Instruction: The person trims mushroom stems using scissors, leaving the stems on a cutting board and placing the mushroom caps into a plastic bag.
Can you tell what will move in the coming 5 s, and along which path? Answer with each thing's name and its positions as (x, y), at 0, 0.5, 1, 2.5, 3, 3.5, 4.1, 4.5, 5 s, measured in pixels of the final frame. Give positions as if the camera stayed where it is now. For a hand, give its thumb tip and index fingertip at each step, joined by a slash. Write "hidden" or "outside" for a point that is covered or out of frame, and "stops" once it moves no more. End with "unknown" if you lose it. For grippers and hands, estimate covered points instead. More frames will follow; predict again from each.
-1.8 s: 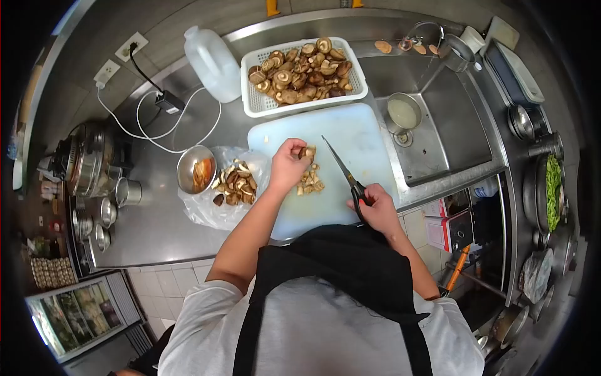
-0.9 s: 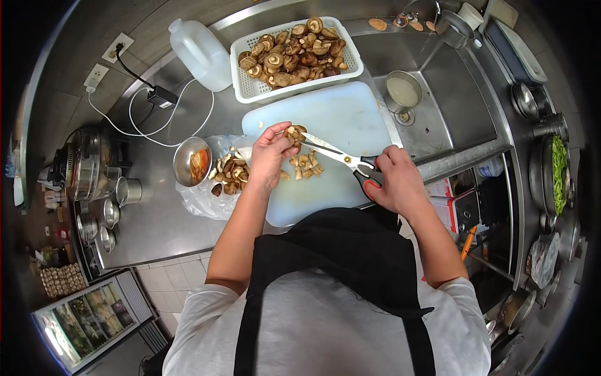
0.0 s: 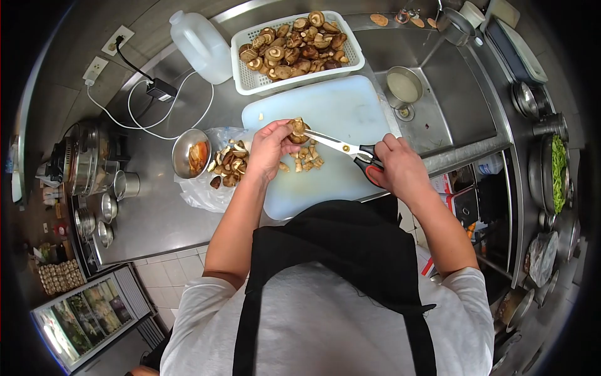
black and red kitchen scissors: (347, 149) (346, 152) (352, 152) (339, 163) (342, 159) (345, 150) (289, 170) (273, 172) (254, 180)
brown shiitake mushroom: (298, 130) (298, 128) (292, 129) (296, 130) (276, 132) (263, 138) (225, 149) (227, 155) (222, 170)
left hand: (290, 126)/(295, 123) (292, 124)/(294, 122) (283, 124)/(287, 124) (291, 133)/(288, 128) (275, 139)/(264, 132) (265, 147)/(259, 146) (223, 151)/(220, 152) (225, 159)/(223, 159) (217, 169)/(216, 169)
right hand: (374, 173)/(384, 159) (363, 180)/(377, 160) (371, 180)/(383, 160) (342, 187)/(352, 189) (348, 191)/(363, 182) (355, 189)/(367, 164) (307, 199)/(314, 190) (287, 197)/(293, 190) (267, 197)/(283, 199)

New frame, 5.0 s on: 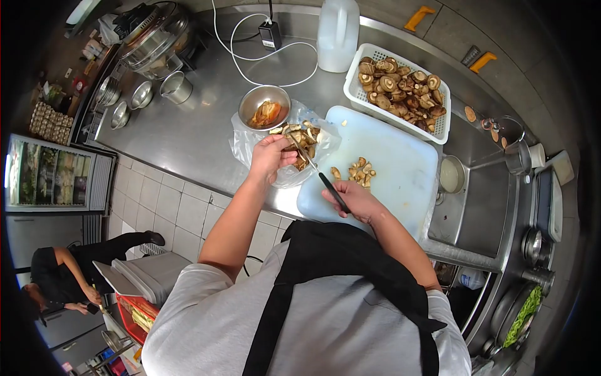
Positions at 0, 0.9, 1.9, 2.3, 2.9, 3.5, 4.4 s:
black and red kitchen scissors: (318, 171) (418, 195) (400, 204) (400, 207) (402, 207) (404, 211) (407, 213)
brown shiitake mushroom: hidden hidden (377, 147) (377, 155) (377, 158) (371, 164) (360, 153)
left hand: (287, 139)/(286, 138) (387, 114)/(384, 105) (372, 144)/(377, 141) (372, 149)/(378, 142) (372, 149)/(381, 150) (369, 151)/(378, 155) (361, 141)/(370, 147)
right hand: (322, 192)/(330, 202) (406, 218)/(410, 213) (397, 232)/(409, 228) (400, 238)/(419, 228) (405, 237)/(420, 228) (408, 242)/(425, 231) (407, 245)/(426, 233)

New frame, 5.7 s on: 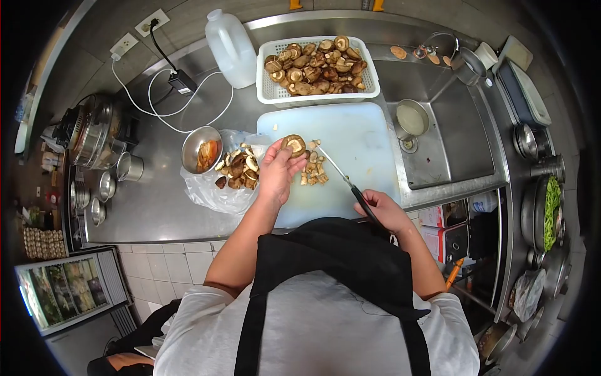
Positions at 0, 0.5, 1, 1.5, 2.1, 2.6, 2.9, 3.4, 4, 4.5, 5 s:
black and red kitchen scissors: (348, 181) (353, 170) (290, 179) (264, 180) (271, 176) (270, 182) (264, 185) (293, 175) (392, 172) (387, 164) (383, 164)
small steel bowl with orange food: (201, 149) (201, 149) (201, 149) (201, 149) (201, 149) (201, 149) (201, 149) (201, 149) (201, 149) (203, 150) (186, 131)
brown shiitake mushroom: (293, 146) (269, 151) (243, 156) (234, 168) (221, 169) (223, 167) (226, 172) (218, 168) hidden hidden hidden
left hand: (289, 147)/(288, 141) (269, 151)/(261, 143) (242, 158)/(237, 153) (231, 165)/(229, 162) (223, 171)/(219, 167) (232, 171)/(228, 167) (229, 173)/(227, 169) (224, 169)/(220, 165) (242, 170)/(236, 155) (190, 157)/(187, 160) (166, 135)/(167, 141)
right hand: (353, 207)/(359, 208) (358, 204)/(370, 191) (301, 209)/(312, 196) (271, 202)/(288, 203) (283, 206)/(295, 199) (286, 216)/(298, 203) (275, 209)/(292, 206) (304, 204)/(319, 199) (384, 199)/(395, 202) (383, 191)/(391, 195) (381, 190)/(390, 194)

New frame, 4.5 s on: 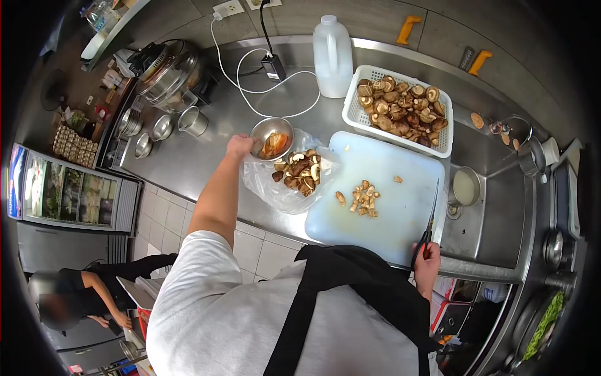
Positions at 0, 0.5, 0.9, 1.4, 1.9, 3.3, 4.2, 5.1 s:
black and red kitchen scissors: (430, 224) (427, 222) (428, 221) (435, 219) (453, 273) (405, 221) (400, 222) (400, 229)
small steel bowl with orange food: (271, 138) (264, 116) (223, 129) (228, 111) stops
left hand: (257, 140)/(252, 141) (244, 111)/(242, 116) (219, 140)/(224, 142) (311, 95)/(307, 86) (384, 111)/(382, 98) (372, 173)/(376, 165) (375, 170)/(378, 165) (369, 168)/(372, 163)
right hand: (416, 246)/(422, 253) (415, 245)/(422, 252) (417, 245)/(422, 249) (415, 239)/(420, 241) (432, 266)/(445, 259) (411, 252)/(428, 242) (397, 253)/(417, 243) (397, 258)/(418, 249)

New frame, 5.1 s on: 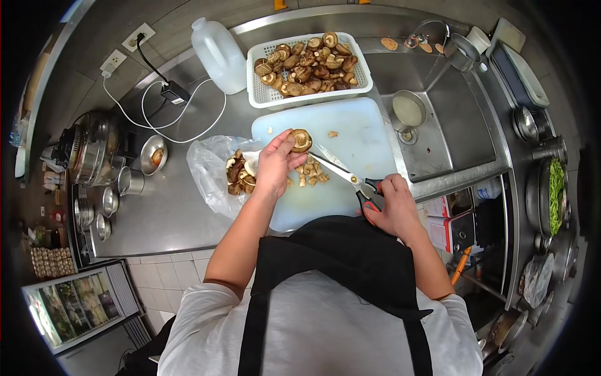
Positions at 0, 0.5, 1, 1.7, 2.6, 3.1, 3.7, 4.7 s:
black and red kitchen scissors: (354, 180) (346, 175) (345, 181) (360, 176) (282, 180) (256, 185) (262, 180) (252, 192)
brown shiitake mushroom: (300, 141) (309, 138) (305, 142) (297, 145) (232, 162) (226, 174) (213, 177) (222, 181)
left hand: (292, 138)/(295, 132) (307, 145)/(300, 132) (299, 147)/(296, 136) (290, 149)/(288, 139) (228, 162)/(224, 160) (223, 172)/(221, 170) (210, 179)/(206, 177) (217, 179)/(216, 179)
right hand: (367, 208)/(382, 189) (351, 208)/(370, 191) (355, 200)/(359, 208) (375, 197)/(367, 202) (296, 210)/(307, 196) (264, 204)/(280, 204) (274, 208)/(286, 200) (267, 213)/(280, 211)

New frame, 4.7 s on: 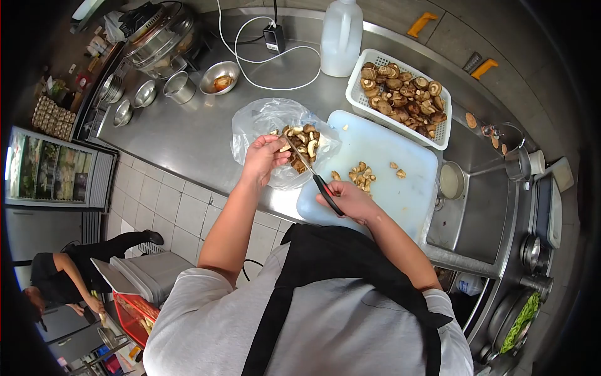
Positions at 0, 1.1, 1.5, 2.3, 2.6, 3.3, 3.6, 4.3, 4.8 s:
black and red kitchen scissors: (313, 172) (425, 207) (408, 210) (401, 203) (406, 204) (405, 200) (404, 197) (407, 202) (403, 205)
brown shiitake mushroom: hidden hidden hidden (381, 126) (375, 147) (378, 151) (377, 155) (377, 162) (377, 152)
left hand: (282, 139)/(279, 139) (343, 102)/(342, 100) (391, 109)/(392, 106) (376, 120)/(382, 118) (370, 143)/(377, 133) (372, 142)/(381, 142) (375, 144)/(382, 146) (378, 150)/(383, 154) (372, 142)/(379, 148)
right hand: (316, 198)/(326, 204) (412, 226)/(414, 235) (403, 237)/(404, 241) (394, 229)/(412, 229) (409, 234)/(426, 224) (410, 235)/(427, 226) (415, 231)/(428, 223) (415, 234)/(430, 225) (401, 238)/(422, 224)

